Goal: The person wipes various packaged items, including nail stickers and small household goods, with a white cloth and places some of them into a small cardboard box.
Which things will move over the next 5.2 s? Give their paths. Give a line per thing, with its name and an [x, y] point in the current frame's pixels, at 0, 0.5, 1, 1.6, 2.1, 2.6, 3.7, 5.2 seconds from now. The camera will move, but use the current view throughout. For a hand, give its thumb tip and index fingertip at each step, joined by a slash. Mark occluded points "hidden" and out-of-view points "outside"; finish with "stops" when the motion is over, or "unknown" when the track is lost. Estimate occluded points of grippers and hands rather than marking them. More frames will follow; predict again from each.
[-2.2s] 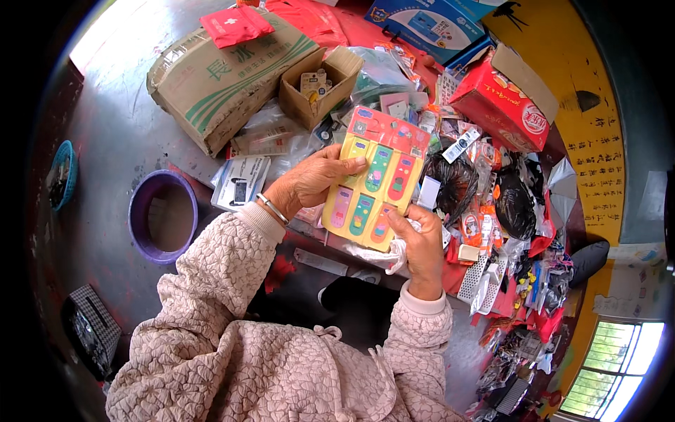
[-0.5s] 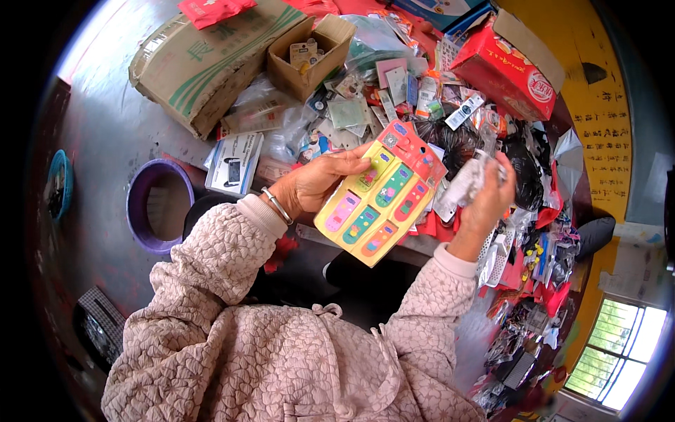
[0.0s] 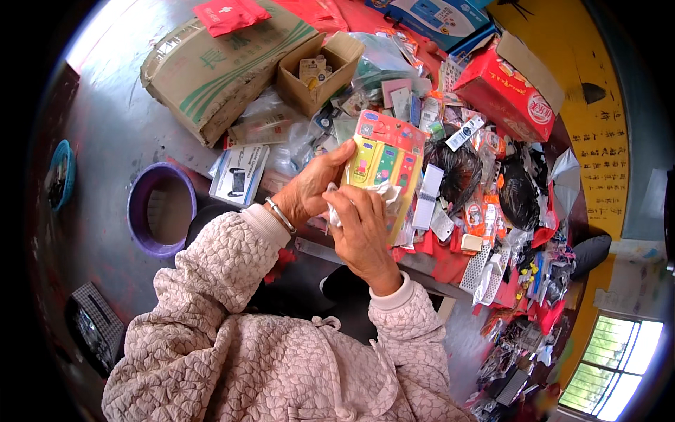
pack of colorful cartoon bookmarks: [381, 174] [372, 173] [377, 195] [373, 201] [360, 225] [354, 241] [353, 164] [381, 162]
white cloth: [364, 196] [413, 222] [409, 240] [404, 241] [410, 202] [357, 205] [429, 228] [414, 204]
left hand: [352, 137]/[381, 150] [348, 129]/[371, 134] [364, 176]/[381, 163] [372, 191]/[380, 175] [367, 221]/[380, 203] [359, 228]/[373, 219] [322, 110]/[359, 122] [363, 159]/[378, 156]
right hand: [332, 216]/[330, 195] [427, 194]/[414, 197] [404, 212]/[397, 208] [399, 212]/[392, 216] [418, 187]/[430, 174] [373, 191]/[377, 179] [429, 217]/[427, 205] [410, 200]/[425, 182]

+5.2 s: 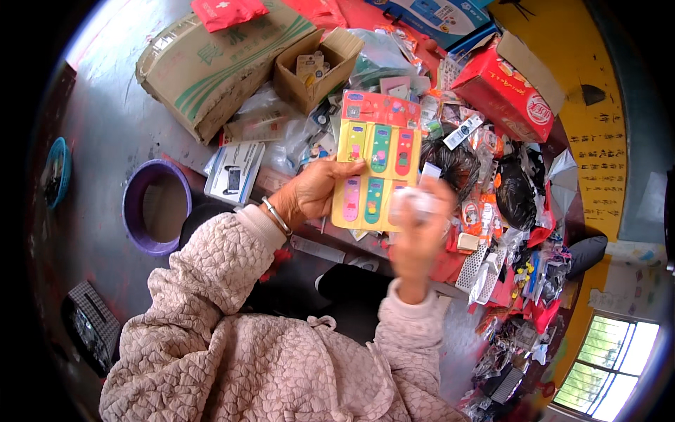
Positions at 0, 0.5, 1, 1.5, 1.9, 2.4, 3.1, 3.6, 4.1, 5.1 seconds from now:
pack of colorful cartoon bookmarks: [378, 161] [378, 172] [387, 185] [385, 190] [382, 187] [388, 191] [372, 172] [381, 163] [373, 186] [392, 168]
white cloth: [411, 205] [447, 238] [417, 233] [415, 232] [411, 233] [407, 237] [364, 244] [367, 181] [458, 223] [407, 238]
left hand: [359, 159]/[374, 156] [357, 160]/[377, 166] [368, 176]/[379, 176] [374, 180]/[381, 181] [379, 184]/[380, 181] [381, 197]/[382, 189] [345, 133]/[382, 147] [341, 139]/[380, 159] [334, 125]/[380, 145] [374, 206]/[384, 190]
right hand: [407, 201]/[423, 182] [457, 217]/[452, 215] [410, 210]/[409, 210] [410, 208]/[408, 211] [411, 202]/[406, 196] [403, 209]/[401, 202] [357, 227]/[370, 203] [343, 201]/[344, 172] [475, 210]/[470, 203] [406, 213]/[408, 200]

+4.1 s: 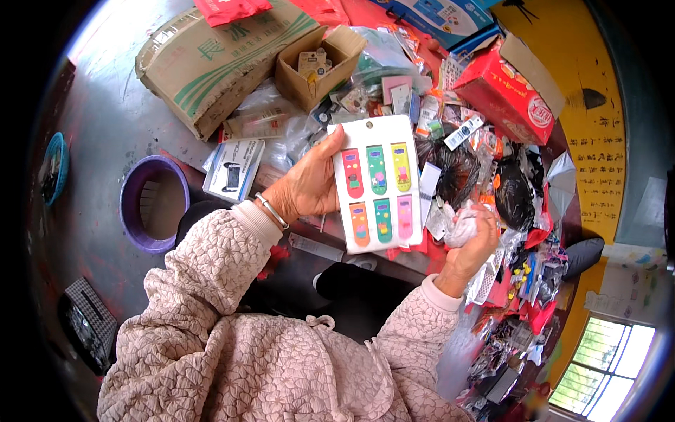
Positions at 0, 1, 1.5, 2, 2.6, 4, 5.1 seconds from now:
pack of colorful cartoon bookmarks: [378, 187] [397, 169] [395, 170] [395, 167] [384, 176] [371, 216] [370, 211]
white cloth: [460, 226] [410, 239] [403, 247] [402, 252] [394, 261] [391, 180] [427, 184]
left hand: [340, 124]/[386, 145] [379, 207]/[389, 191] [381, 191]/[380, 194] [384, 182]/[375, 195] [374, 177]/[382, 165] [370, 168]/[388, 193] [368, 197]/[379, 192]
right hand: [477, 213]/[473, 206] [410, 214]/[412, 202] [414, 206]/[409, 194] [403, 224]/[398, 206] [394, 238]/[389, 222] [401, 179]/[408, 165] [438, 186]/[444, 175]

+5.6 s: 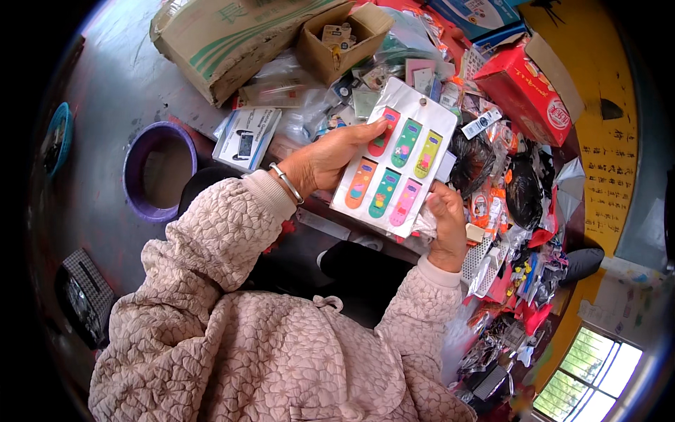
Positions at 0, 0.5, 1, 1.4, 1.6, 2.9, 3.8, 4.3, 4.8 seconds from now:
pack of colorful cartoon bookmarks: [394, 158] [397, 164] [411, 149] [411, 131] [397, 113] [404, 124] [420, 124] [392, 128] [402, 128]
white cloth: [426, 219] [428, 227] [466, 194] [391, 195] [398, 247] [406, 227] [415, 211] [376, 219] [377, 146]
left hand: [385, 120]/[404, 140] [381, 113]/[406, 135] [393, 146]/[412, 156] [376, 124]/[402, 130] [365, 102]/[403, 121] [368, 110]/[402, 130] [380, 110]/[404, 125] [362, 97]/[403, 115] [359, 115]/[396, 135]
right hand: [436, 193]/[418, 186] [428, 188]/[418, 179] [471, 183]/[478, 171] [354, 218]/[342, 198] [408, 233]/[406, 224] [420, 204]/[417, 206] [430, 193]/[438, 181] [361, 217]/[361, 191] [361, 169]/[368, 131]

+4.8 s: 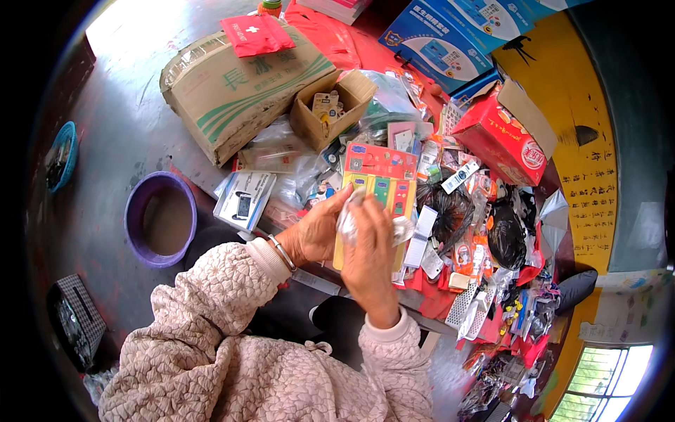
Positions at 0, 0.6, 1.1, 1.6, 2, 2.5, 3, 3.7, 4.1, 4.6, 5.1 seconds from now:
pack of colorful cartoon bookmarks: [382, 198] [383, 237] [380, 247] [378, 251] [372, 261] [372, 267] [370, 267] [378, 259] [364, 267] [368, 264] [370, 264]
white cloth: [361, 216] [463, 238] [459, 238] [455, 238] [412, 227] [433, 230] [431, 231] [412, 232] [409, 232] [416, 230] [421, 231]
left hand: [346, 188]/[377, 205] [371, 233]/[388, 234] [371, 245]/[384, 242] [374, 247]/[385, 246] [375, 249]/[387, 248] [378, 260]/[387, 255] [376, 255]/[386, 253] [379, 263]/[391, 251] [383, 230]/[384, 244] [382, 226]/[381, 244] [381, 224]/[387, 239]
right hand: [348, 236]/[353, 205] [496, 241]/[486, 218] [487, 240]/[480, 221] [484, 238]/[481, 220] [423, 226]/[435, 212] [432, 218]/[437, 215] [434, 218]/[439, 217] [411, 223]/[421, 215] [411, 220]/[420, 215] [423, 216]/[425, 214] [427, 215]/[427, 211]

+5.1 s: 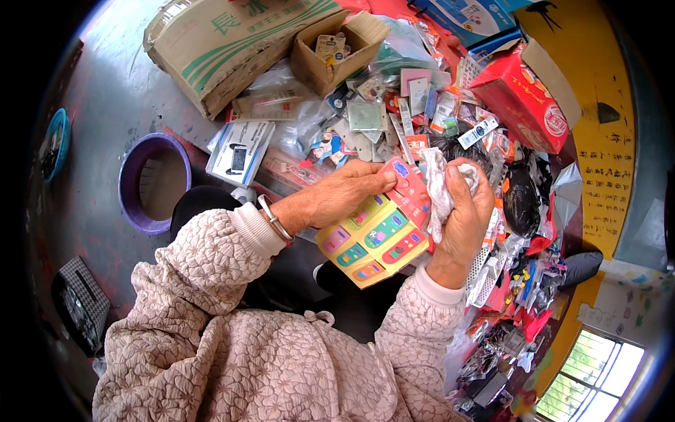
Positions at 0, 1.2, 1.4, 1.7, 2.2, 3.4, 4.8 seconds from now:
pack of colorful cartoon bookmarks: [381, 224] [379, 219] [381, 219] [379, 217] [383, 215] [375, 220] [391, 204]
white cloth: [443, 187] [440, 185] [444, 187] [451, 190] [456, 189] [412, 173] [458, 194]
left hand: [395, 175]/[400, 194] [393, 177]/[398, 188] [391, 175]/[398, 185] [388, 172]/[395, 182] [384, 163]/[395, 178] [383, 160]/[396, 171] [389, 203]/[406, 173]
right hand: [452, 168]/[451, 162] [453, 167]/[453, 163] [454, 169]/[454, 165] [462, 172]/[462, 170] [467, 171]/[469, 169] [418, 166]/[427, 159] [444, 177]/[454, 173]

